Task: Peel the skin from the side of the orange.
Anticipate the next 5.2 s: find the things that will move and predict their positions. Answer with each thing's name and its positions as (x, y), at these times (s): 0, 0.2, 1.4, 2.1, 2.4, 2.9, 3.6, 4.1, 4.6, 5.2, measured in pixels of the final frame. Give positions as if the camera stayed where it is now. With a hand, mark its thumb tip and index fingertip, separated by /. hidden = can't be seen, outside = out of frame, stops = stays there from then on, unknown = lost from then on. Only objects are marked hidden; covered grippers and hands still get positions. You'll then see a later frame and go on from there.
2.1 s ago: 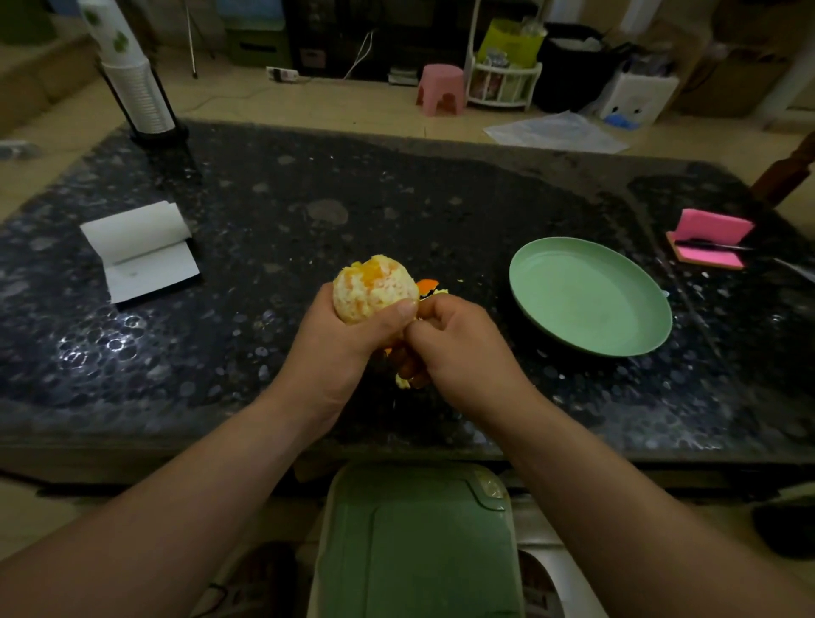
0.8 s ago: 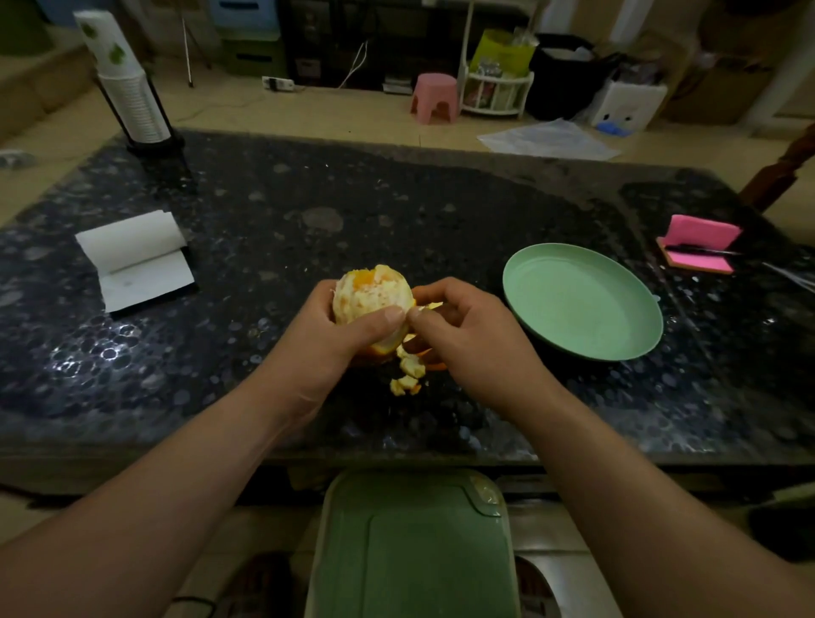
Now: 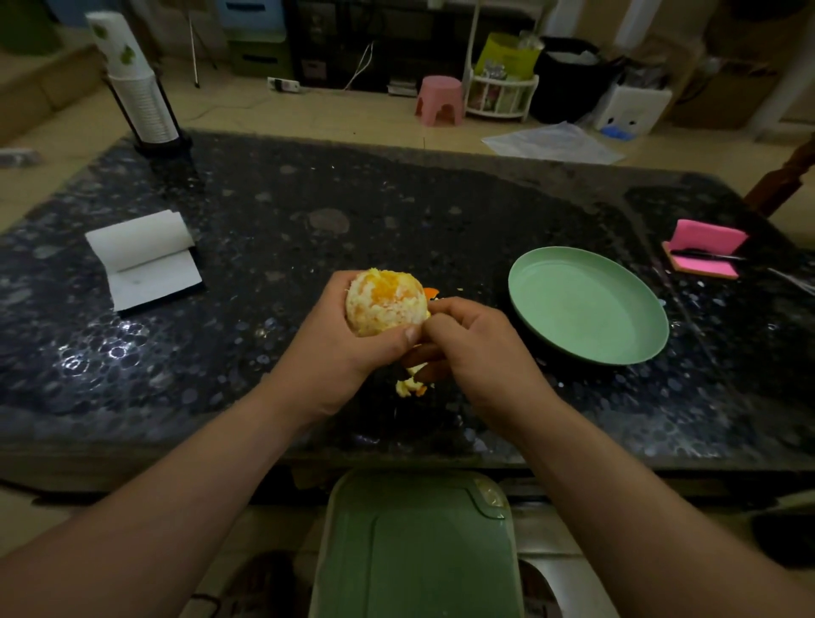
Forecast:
partly peeled orange: (387, 303) (390, 308) (393, 316) (398, 315) (398, 316) (363, 298) (379, 306) (382, 310) (389, 316) (391, 315)
left hand: (418, 335)/(386, 282) (427, 342)/(387, 285) (425, 349)/(393, 296) (422, 349)/(401, 295) (424, 355)/(402, 298) (360, 282)/(378, 282) (414, 309)/(383, 287) (414, 320)/(384, 290) (424, 334)/(388, 294) (423, 330)/(392, 296)
right hand: (427, 331)/(405, 325) (427, 335)/(407, 325) (419, 347)/(398, 342) (429, 340)/(408, 345) (424, 344)/(409, 353) (438, 326)/(420, 327) (416, 315)/(406, 324) (414, 328)/(399, 333) (413, 342)/(396, 349) (407, 342)/(401, 345)

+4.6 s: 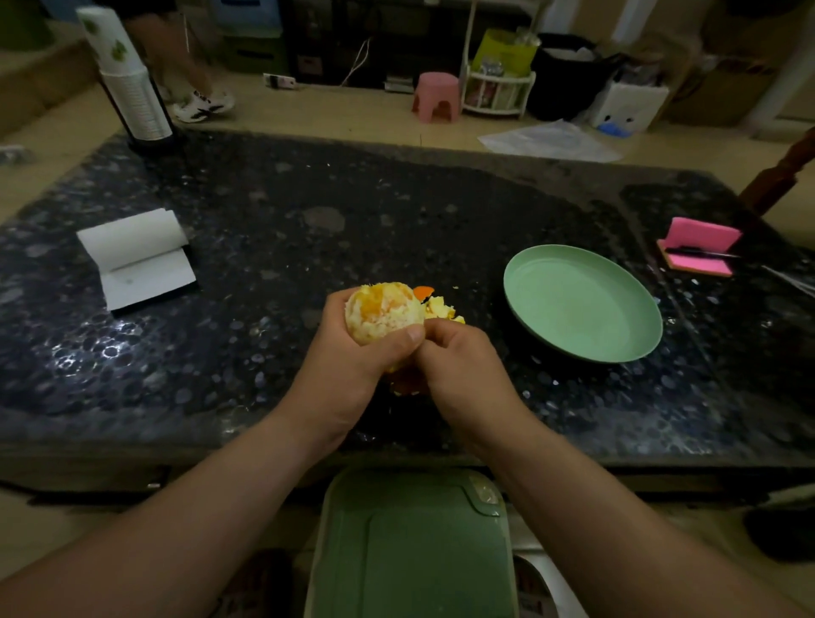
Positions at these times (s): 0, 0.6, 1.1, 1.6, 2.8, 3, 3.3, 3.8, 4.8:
partly peeled orange: (383, 315) (385, 314) (385, 308) (343, 290) (376, 299) (378, 297) (382, 298) (382, 300) (364, 293)
left hand: (418, 333)/(382, 293) (418, 329)/(386, 294) (413, 325)/(387, 293) (342, 268)/(369, 280) (403, 308)/(381, 277) (404, 320)/(379, 275) (409, 319)/(381, 279) (408, 317)/(382, 277) (355, 280)/(380, 284)
right hand: (408, 341)/(391, 348) (401, 341)/(396, 344) (395, 339)/(386, 331) (418, 336)/(408, 307) (411, 311)/(410, 296) (410, 313)/(409, 301) (411, 315)/(413, 304) (416, 316)/(415, 309) (436, 315)/(430, 318)

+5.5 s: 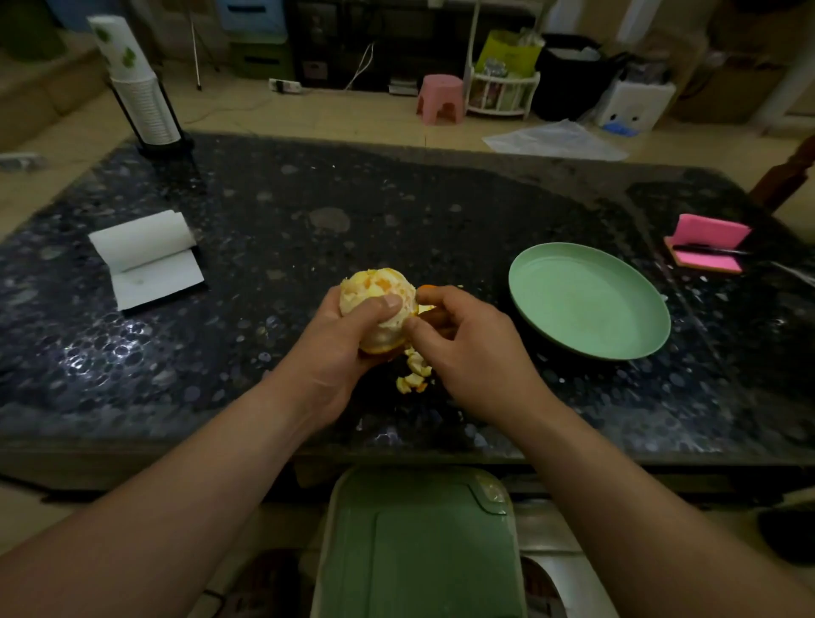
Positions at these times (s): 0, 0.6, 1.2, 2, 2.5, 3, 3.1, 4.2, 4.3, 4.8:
partly peeled orange: (378, 306) (386, 305) (387, 309) (392, 313) (393, 314) (371, 301) (376, 304) (390, 306) stops
left hand: (400, 303)/(385, 285) (414, 310)/(390, 285) (412, 320)/(389, 291) (414, 321)/(394, 293) (410, 315)/(400, 292) (359, 278)/(388, 289) (364, 277)/(387, 292) (406, 311)/(393, 286) (411, 314)/(397, 287) (412, 317)/(395, 288)
right hand: (409, 319)/(411, 294) (417, 316)/(415, 308) (420, 330)/(404, 329) (422, 334)/(412, 334) (423, 330)/(412, 335) (441, 330)/(420, 324) (440, 329)/(424, 329) (414, 319)/(423, 301) (411, 316)/(427, 303) (426, 321)/(428, 315)

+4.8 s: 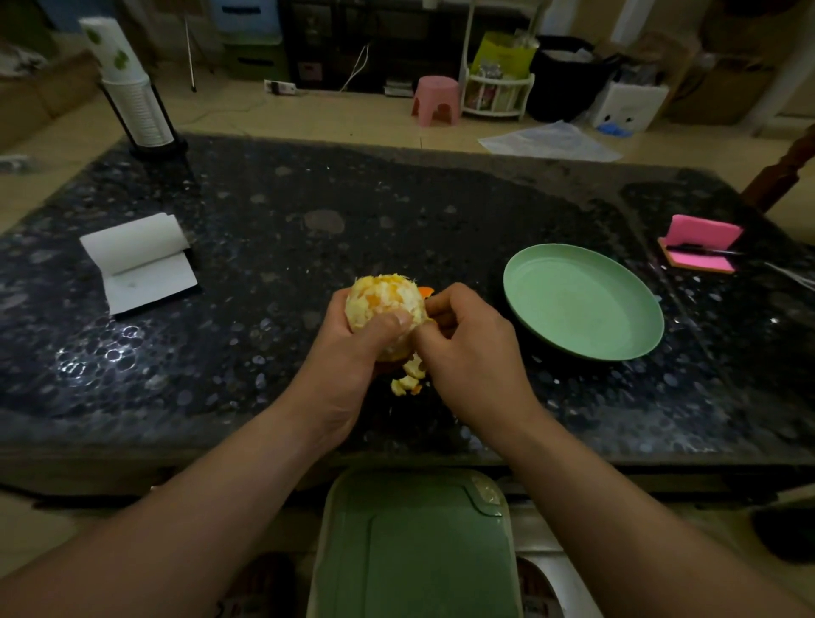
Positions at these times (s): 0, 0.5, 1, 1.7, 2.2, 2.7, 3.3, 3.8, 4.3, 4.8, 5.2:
partly peeled orange: (386, 312) (387, 309) (379, 312) (388, 310) (384, 309) (387, 310) (373, 302) (366, 304) (382, 302) (379, 311) (384, 313)
left hand: (404, 319)/(389, 290) (402, 309)/(390, 285) (396, 287)/(377, 295) (419, 312)/(390, 293) (410, 313)/(383, 292) (408, 315)/(382, 288) (366, 287)/(391, 290) (376, 287)/(384, 283) (415, 311)/(387, 288) (407, 307)/(392, 298) (416, 317)/(393, 301)
right hand: (419, 323)/(421, 318) (423, 330)/(415, 318) (416, 326)/(407, 313) (412, 318)/(424, 327) (416, 317)/(417, 325) (423, 332)/(412, 335) (428, 342)/(414, 344) (413, 314)/(416, 307) (412, 328)/(402, 327) (410, 329)/(401, 335) (415, 333)/(395, 341)

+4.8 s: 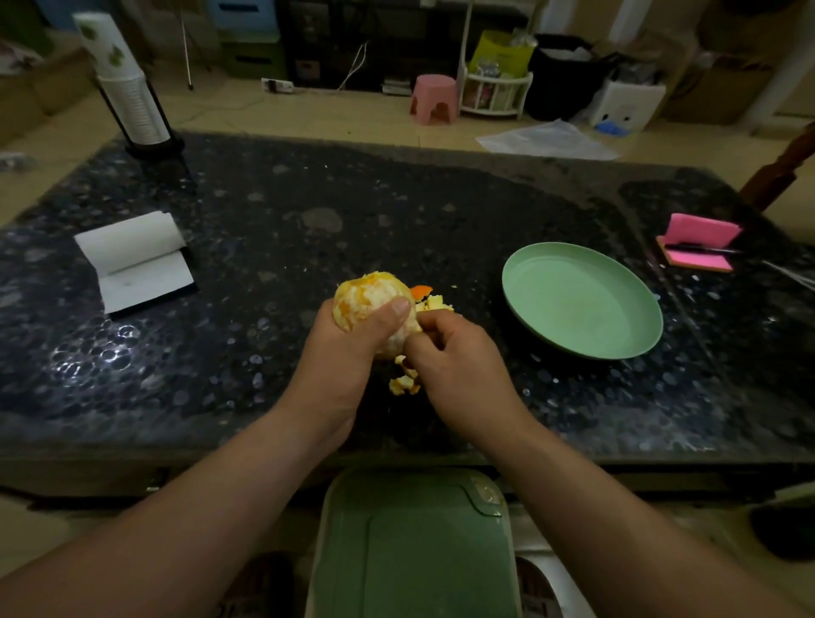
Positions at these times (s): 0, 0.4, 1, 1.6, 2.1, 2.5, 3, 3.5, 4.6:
partly peeled orange: (377, 310) (383, 311) (397, 318) (370, 310) (386, 285) (390, 283) (385, 294) stops
left hand: (406, 305)/(390, 296) (414, 315)/(391, 299) (433, 317)/(407, 306) (370, 284)/(386, 289) (377, 278)/(401, 274) (395, 289)/(396, 263) (394, 285)/(385, 258) (412, 297)/(383, 260) (408, 298)/(372, 259)
right hand: (409, 328)/(400, 333) (414, 332)/(393, 340) (419, 337)/(411, 338) (433, 310)/(417, 304) (416, 316)/(430, 268) (413, 323)/(424, 271) (414, 309)/(422, 287) (414, 305)/(423, 299) (415, 305)/(422, 293)

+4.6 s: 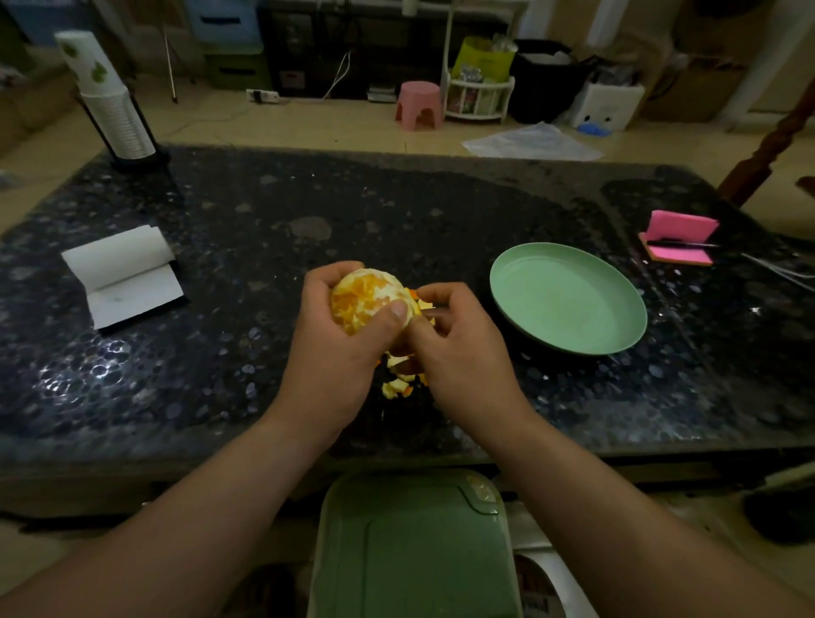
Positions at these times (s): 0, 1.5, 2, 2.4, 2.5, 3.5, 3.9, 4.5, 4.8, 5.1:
partly peeled orange: (373, 305) (362, 308) (375, 312) (382, 313) (384, 312) (369, 313) (351, 307) (379, 304) (383, 279) (373, 288)
left hand: (397, 303)/(360, 266) (353, 289)/(362, 289) (398, 300)/(381, 278) (417, 329)/(391, 283) (414, 328)/(390, 284) (384, 306)/(378, 278) (342, 280)/(381, 286) (370, 275)/(403, 304) (408, 311)/(374, 264) (392, 292)/(374, 273)
right hand: (404, 310)/(410, 298) (421, 325)/(405, 313) (418, 306)/(402, 306) (410, 331)/(407, 321) (412, 332)/(407, 323) (422, 326)/(404, 313) (428, 329)/(404, 309) (403, 322)/(407, 279) (428, 288)/(415, 290) (426, 289)/(402, 311)

